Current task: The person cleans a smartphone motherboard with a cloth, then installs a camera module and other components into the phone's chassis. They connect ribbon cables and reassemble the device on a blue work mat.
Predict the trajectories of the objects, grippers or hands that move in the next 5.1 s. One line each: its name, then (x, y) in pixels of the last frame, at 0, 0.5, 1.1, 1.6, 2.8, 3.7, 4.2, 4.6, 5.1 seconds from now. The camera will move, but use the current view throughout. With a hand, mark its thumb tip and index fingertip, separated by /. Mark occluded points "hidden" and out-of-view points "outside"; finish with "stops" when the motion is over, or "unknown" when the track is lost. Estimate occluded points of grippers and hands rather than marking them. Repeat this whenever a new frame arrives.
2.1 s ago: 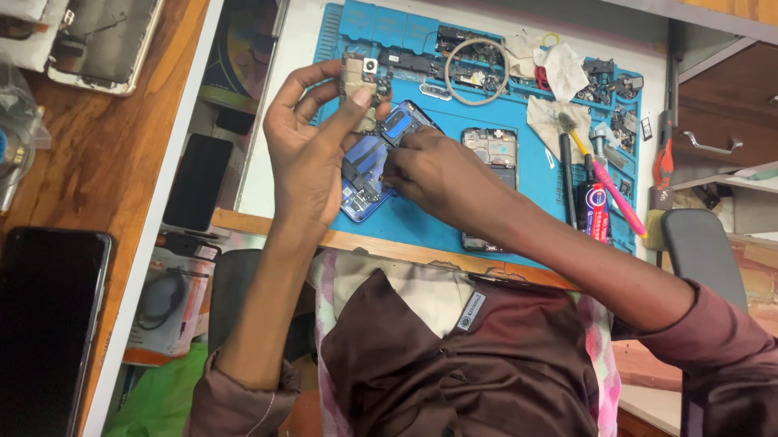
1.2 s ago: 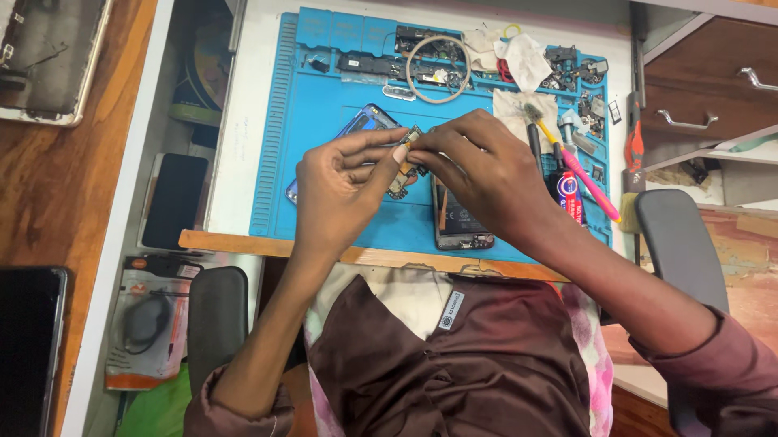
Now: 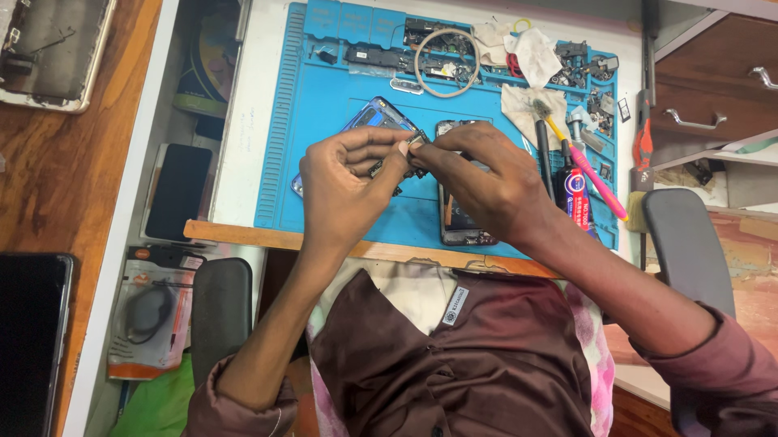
smartphone motherboard: (411, 160) (410, 162) (316, 112) (332, 110) (397, 134) (436, 181) (439, 184) stops
left hand: (405, 146)/(410, 132) (404, 146)/(409, 132) (301, 91)/(305, 80) (314, 92)/(316, 80) (408, 152)/(386, 86) (411, 188)/(434, 189) (415, 182)/(442, 192) stops
right hand: (431, 168)/(420, 147) (427, 171)/(419, 148) (415, 162)/(409, 139) (383, 149)/(368, 142) (456, 121)/(446, 104) (470, 176)/(466, 159) (463, 180)/(463, 167) stops

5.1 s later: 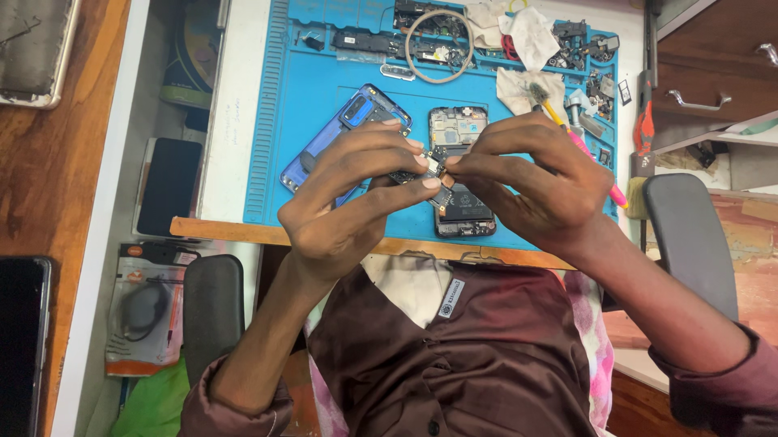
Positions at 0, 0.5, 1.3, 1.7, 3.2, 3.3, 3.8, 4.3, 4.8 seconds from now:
smartphone motherboard: (434, 177) (440, 180) (447, 184) (446, 185) (445, 193) (445, 194) (441, 197) (443, 195) (417, 157)
left hand: (411, 174)/(435, 183) (417, 183)/(441, 187) (407, 183)/(438, 176) (413, 183)/(436, 175) (413, 188)/(431, 174) (415, 187)/(431, 174) (411, 189)/(430, 181) (417, 194)/(431, 189) (378, 152)/(401, 138)
right hand: (455, 174)/(456, 159) (462, 171)/(460, 161) (457, 167)/(466, 159) (454, 172)/(457, 159) (460, 172)/(454, 165) (458, 177)/(457, 165) (458, 179)/(462, 169) (456, 181)/(464, 163) (425, 157)/(429, 139)

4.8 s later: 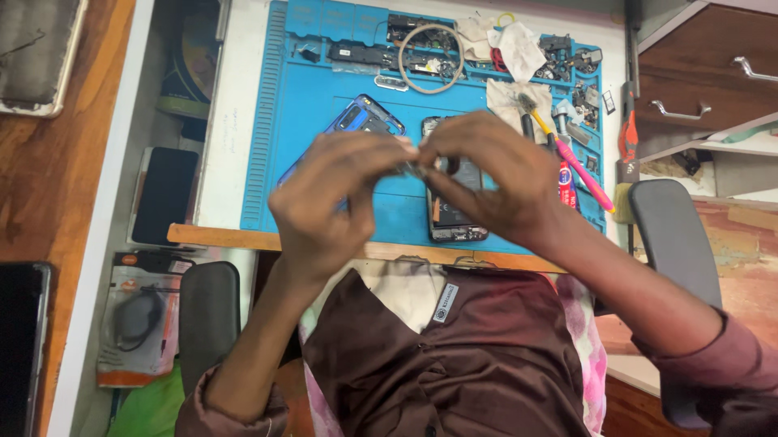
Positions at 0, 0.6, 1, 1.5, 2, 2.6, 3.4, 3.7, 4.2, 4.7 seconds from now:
smartphone motherboard: (411, 164) (292, 98) (312, 100) (368, 132) (400, 161) (404, 174) stops
left hand: (373, 159)/(395, 145) (304, 103)/(283, 76) (321, 113)/(294, 59) (366, 145)/(357, 88) (400, 170)/(398, 119) (402, 167)/(402, 121) (397, 158)/(396, 113) (398, 160)/(399, 122) (400, 160)/(401, 115) (400, 162)/(404, 117)
right hand: (418, 165)/(422, 146) (357, 191)/(354, 178) (366, 191)/(360, 180) (416, 155)/(404, 143) (422, 135)/(418, 115) (415, 148)/(418, 136) (414, 157)/(413, 139) (414, 158)/(414, 143) (415, 152)/(415, 150) (412, 152)/(413, 152)

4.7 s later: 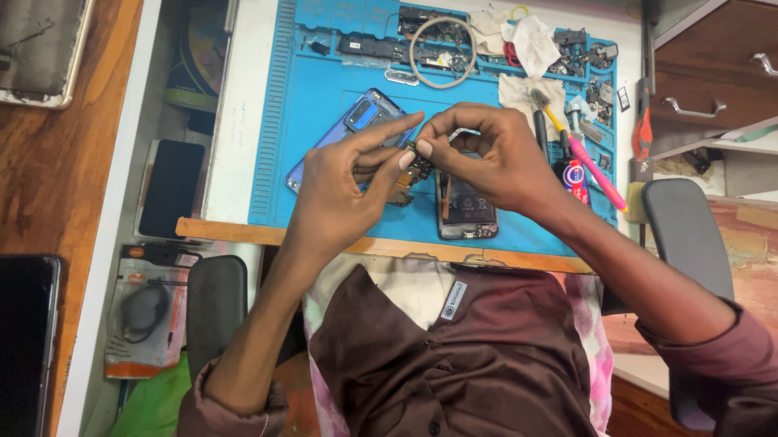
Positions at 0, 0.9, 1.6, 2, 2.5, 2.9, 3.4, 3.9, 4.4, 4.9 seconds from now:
smartphone motherboard: (407, 174) (405, 178) (392, 175) (336, 128) (285, 99) (276, 96) (272, 93) (271, 92) (275, 100) (270, 88)
black plastic motherboard cover: (368, 115) (368, 115) (368, 115) (375, 122) (377, 123) (399, 86) (370, 125) stops
black loudspeaker module: (327, 177) (327, 177) (327, 177) (327, 177) (327, 177) (327, 177) (327, 177) (343, 134) (353, 130) (332, 181)
left hand: (410, 158)/(414, 112) (411, 162)/(417, 114) (394, 146)/(400, 100) (316, 95)/(321, 80) (264, 100)/(248, 71) (272, 105)/(240, 68) (270, 106)/(235, 66) (266, 104)/(233, 63) (274, 106)/(264, 70) (277, 100)/(244, 63)
right hand: (422, 148)/(422, 148) (430, 157)/(432, 152) (412, 146)/(414, 140) (381, 138)/(380, 111) (379, 150)/(387, 113) (412, 91)/(411, 77) (349, 191)/(362, 167) (371, 140)/(370, 129) (376, 129)/(373, 128) (361, 180)/(353, 166)

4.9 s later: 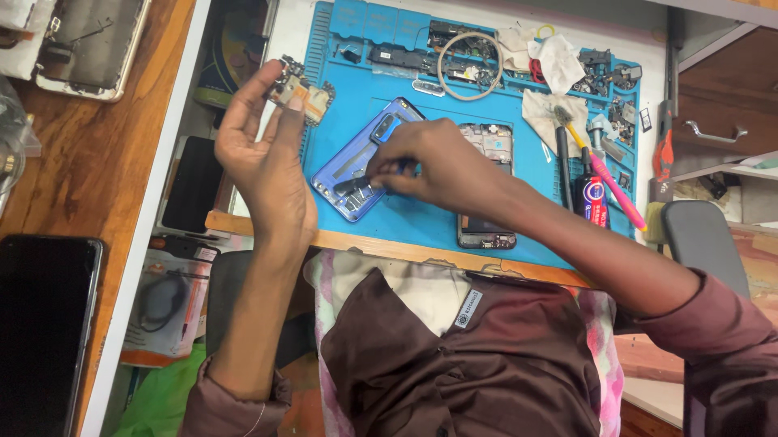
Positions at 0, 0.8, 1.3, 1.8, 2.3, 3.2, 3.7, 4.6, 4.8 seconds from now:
smartphone motherboard: (300, 92) (407, 141) (440, 172) (448, 176) (447, 178) (455, 172) (458, 182) (452, 183) (449, 188)
tiny camera module: (428, 171) (448, 158) (463, 176) (466, 170) (465, 173) hidden hidden hidden hidden
left hand: (306, 104)/(277, 67) (407, 150)/(399, 93) (440, 181)/(437, 129) (447, 190)/(445, 143) (450, 194)/(447, 144) (451, 193)/(457, 144) (449, 201)/(461, 162) (446, 197)/(449, 142) (444, 202)/(447, 149)
right hand: (381, 185)/(374, 171) (462, 165)/(450, 151) (475, 185)/(468, 166) (468, 187)/(470, 151) (466, 190)/(465, 150) (474, 191)/(498, 141) (474, 193)/(496, 135) (468, 201)/(465, 169) (464, 202)/(464, 193)

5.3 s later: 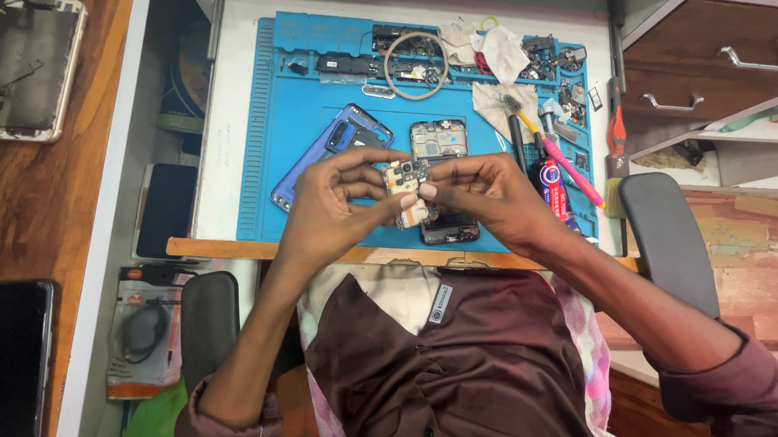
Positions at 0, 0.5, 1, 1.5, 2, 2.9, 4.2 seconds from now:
smartphone motherboard: (410, 189) (376, 172) (388, 176) (422, 164) (446, 115) (443, 130) (448, 137)
left hand: (413, 203)/(409, 159) (388, 177)/(371, 126) (388, 177)/(374, 157) (421, 172)/(409, 143) (429, 202)/(391, 134) (445, 190)/(419, 110) (451, 189)/(427, 98)
right hand: (428, 194)/(417, 186) (469, 168)/(470, 141) (411, 207)/(452, 115) (444, 170)/(434, 146) (468, 110)/(459, 97) (478, 118)/(472, 104) (481, 124)/(469, 113)

